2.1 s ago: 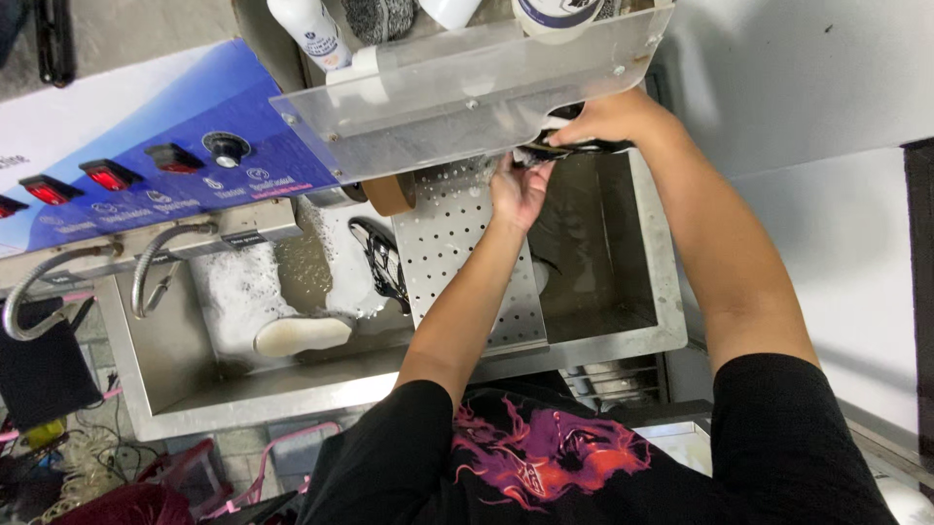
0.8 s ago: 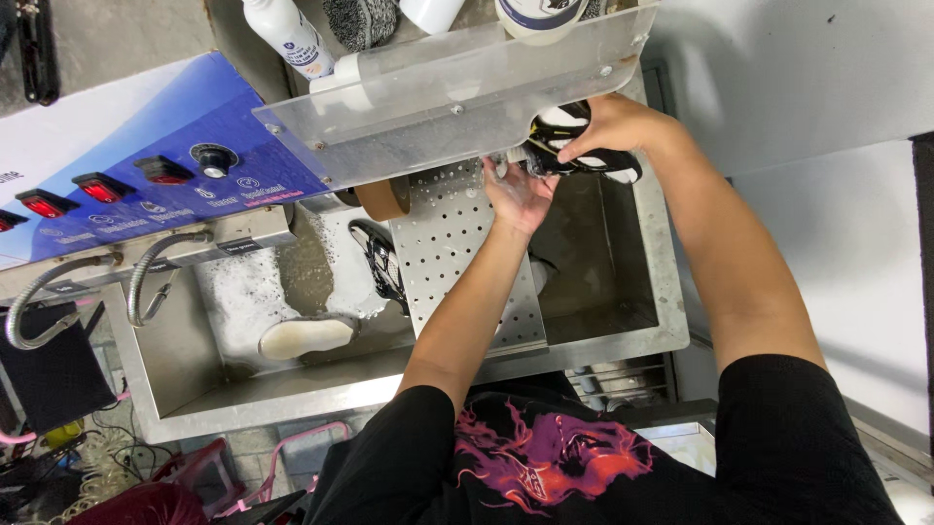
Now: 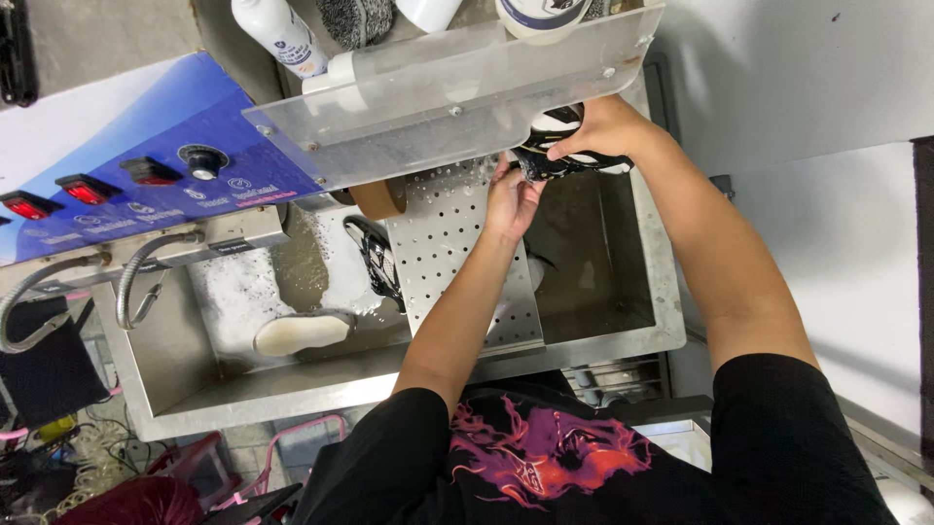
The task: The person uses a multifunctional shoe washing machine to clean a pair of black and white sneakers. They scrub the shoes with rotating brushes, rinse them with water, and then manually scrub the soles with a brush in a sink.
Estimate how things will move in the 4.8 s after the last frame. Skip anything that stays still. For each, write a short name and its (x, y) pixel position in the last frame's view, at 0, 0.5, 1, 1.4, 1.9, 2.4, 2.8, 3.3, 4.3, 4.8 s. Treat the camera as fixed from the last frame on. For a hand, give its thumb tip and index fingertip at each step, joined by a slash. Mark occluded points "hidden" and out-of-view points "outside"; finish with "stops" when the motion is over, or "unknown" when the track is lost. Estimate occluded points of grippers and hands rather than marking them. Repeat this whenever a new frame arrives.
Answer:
black and white sneaker: (569, 147) (510, 153) (511, 143) (527, 149) (531, 148) (549, 142) (519, 147) (535, 139) (525, 140) (557, 116)
left hand: (529, 165)/(520, 131) (472, 163)/(475, 150) (460, 144)/(460, 138) (464, 162)/(467, 152) (378, 274)/(380, 267) (338, 330)/(336, 323) (340, 330)/(341, 328) (344, 327)/(342, 327) (346, 324)/(342, 328) (338, 324)/(337, 326)
right hand: (554, 160)/(555, 88) (485, 163)/(493, 145) (484, 173)/(485, 128) (511, 158)/(511, 140) (519, 155)/(534, 129) (540, 151)/(566, 125) (556, 173)/(541, 116) (559, 173)/(550, 100) (549, 172)/(539, 99) (592, 146)/(587, 77)

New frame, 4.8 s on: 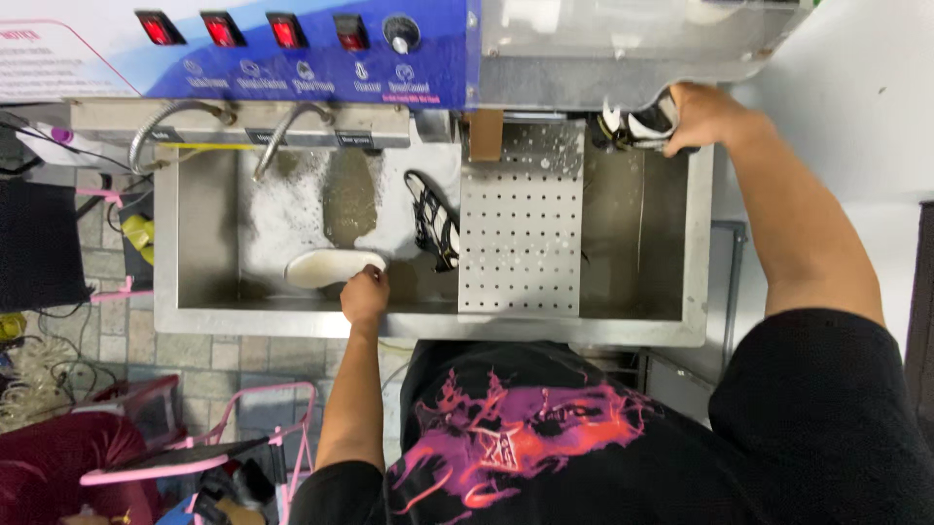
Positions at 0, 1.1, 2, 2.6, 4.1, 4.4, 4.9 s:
black and white sneaker: (639, 125) (636, 128) (635, 141) (636, 130) (620, 138) (639, 134) (591, 130)
right hand: (666, 156)/(673, 99) (649, 150)/(685, 137) (623, 140)/(657, 126) (644, 147)/(658, 97) (632, 163)/(648, 107) (656, 164)/(673, 101) (598, 144)/(599, 112)

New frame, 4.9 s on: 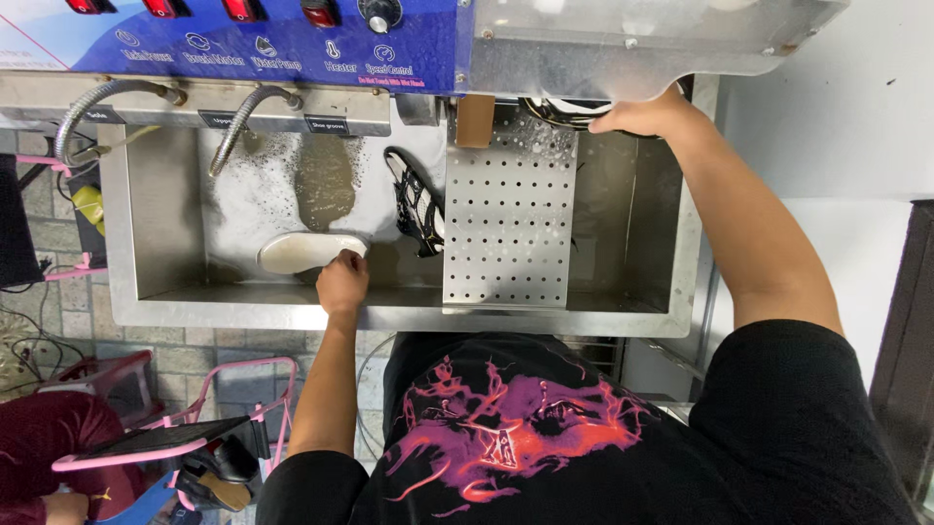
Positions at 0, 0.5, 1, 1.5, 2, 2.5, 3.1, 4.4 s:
black and white sneaker: (587, 112) (598, 113) (612, 115) (609, 117) (614, 121) (619, 123) (641, 128) (650, 133)
right hand: (593, 129)/(596, 92) (586, 80)/(601, 33) (615, 56)/(642, 7) (607, 59)/(637, 8) (617, 68)/(644, 17) (598, 127)/(619, 93) (632, 131)/(656, 75) (628, 162)/(633, 130)

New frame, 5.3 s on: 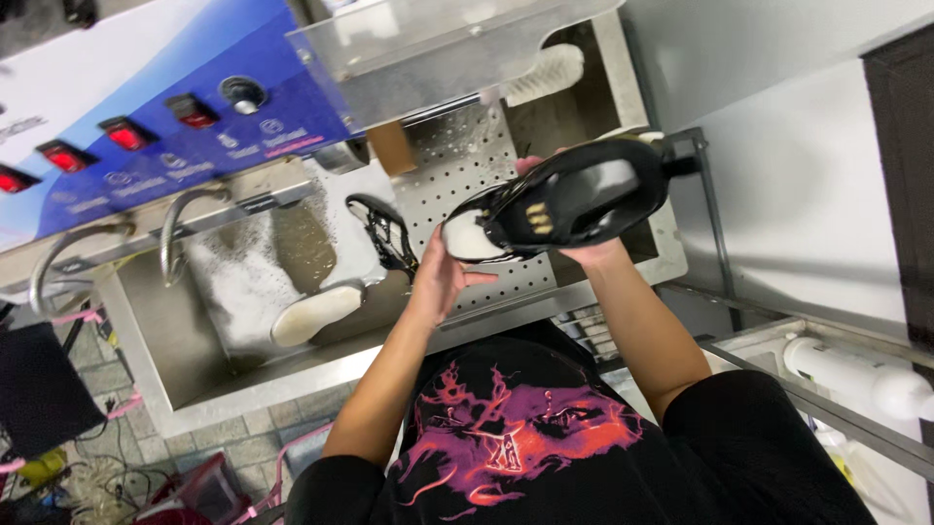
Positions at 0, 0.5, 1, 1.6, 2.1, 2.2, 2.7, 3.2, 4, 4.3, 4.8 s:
black and white sneaker: (562, 201) (534, 216) (625, 135) (521, 104) (510, 105) (509, 106) (512, 101) (523, 87) (521, 98) stops
left hand: (442, 240)/(460, 222) (428, 218)/(469, 217) (529, 176)/(532, 163) (496, 208)/(496, 203) (413, 273)/(410, 264) (401, 281)/(396, 267) (501, 188)/(487, 138) (498, 143)/(480, 95) (382, 302)/(368, 285) stops
right hand: (599, 181)/(549, 156) (535, 246)/(519, 195) (608, 170)/(651, 113) (511, 110)/(512, 77) (485, 106)/(482, 60) (486, 112)/(481, 67) (494, 103)/(485, 50) (530, 103)/(537, 45) (537, 81)/(540, 61) (527, 70)/(532, 79) (527, 88)/(528, 62)

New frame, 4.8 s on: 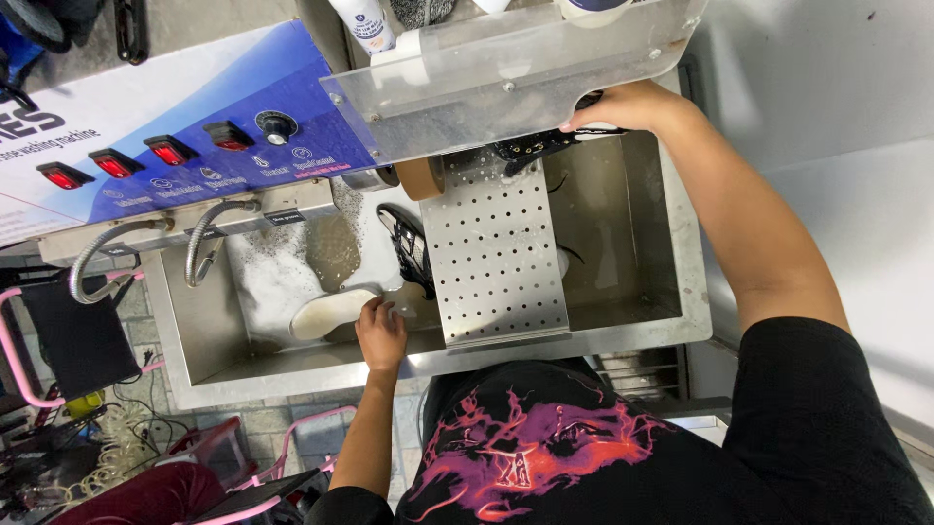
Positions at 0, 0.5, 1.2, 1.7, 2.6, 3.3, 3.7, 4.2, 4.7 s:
black and white sneaker: (555, 139) (553, 143) (562, 126) (545, 127) (553, 130) (543, 124) (577, 121) (706, 139) (590, 255)
perforated metal tray: (493, 246) (493, 246) (493, 246) (493, 246) (493, 246) (528, 240) (593, 233) (577, 270) (577, 270)
left hand: (395, 314)/(391, 303) (395, 315)/(392, 304) (395, 313)/(391, 302) (396, 307)/(393, 299) (428, 304)/(420, 290) (490, 277)/(473, 248) (550, 268)/(528, 228) (472, 297)/(468, 276) (374, 298)/(369, 289)
right hand: (569, 132)/(575, 102) (574, 121)/(581, 113) (578, 134)/(576, 77) (582, 154)/(586, 90) (591, 153)/(586, 87) (585, 149)/(577, 78) (625, 159)/(597, 78) (737, 205)/(719, 176) (616, 324)/(576, 280)

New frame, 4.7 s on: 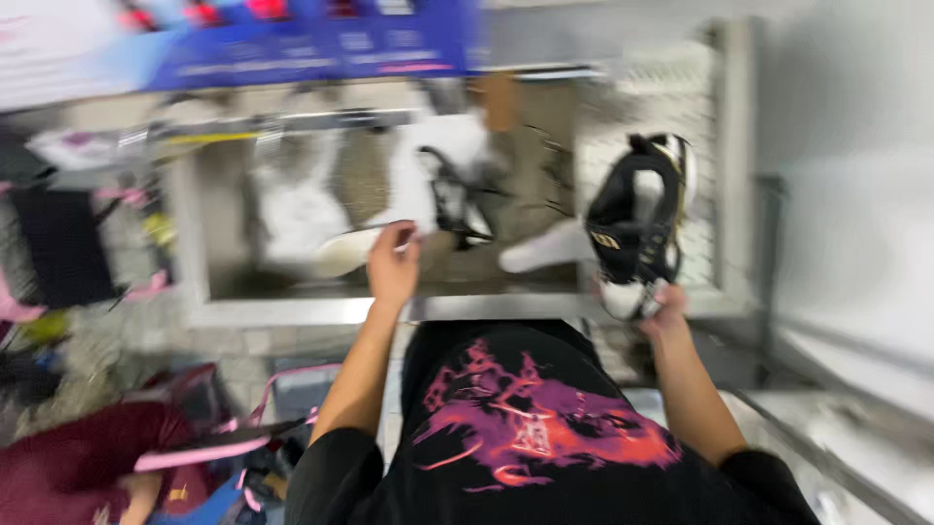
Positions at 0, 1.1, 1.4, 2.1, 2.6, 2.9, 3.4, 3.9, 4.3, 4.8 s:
black and white sneaker: (639, 226) (539, 291) (544, 289) (528, 297) (637, 517) (677, 504) (640, 484) (642, 477) (626, 476) (641, 480)
left hand: (416, 236)/(412, 226) (325, 19)/(305, 27) (290, 26)/(277, 29) (415, 268)/(421, 261) (458, 302)/(466, 296) (533, 415)/(539, 407) (650, 492)/(666, 455) (648, 515)/(632, 503) (650, 499)/(630, 473) (677, 462)/(657, 448)
right hand: (657, 295)/(617, 251) (530, 359)/(516, 303) (538, 353)/(521, 297) (496, 356)/(512, 333) outside/(620, 516) (661, 514)/(686, 517) (633, 492)/(624, 479) (651, 508)/(638, 504) (650, 523)/(632, 509) outside

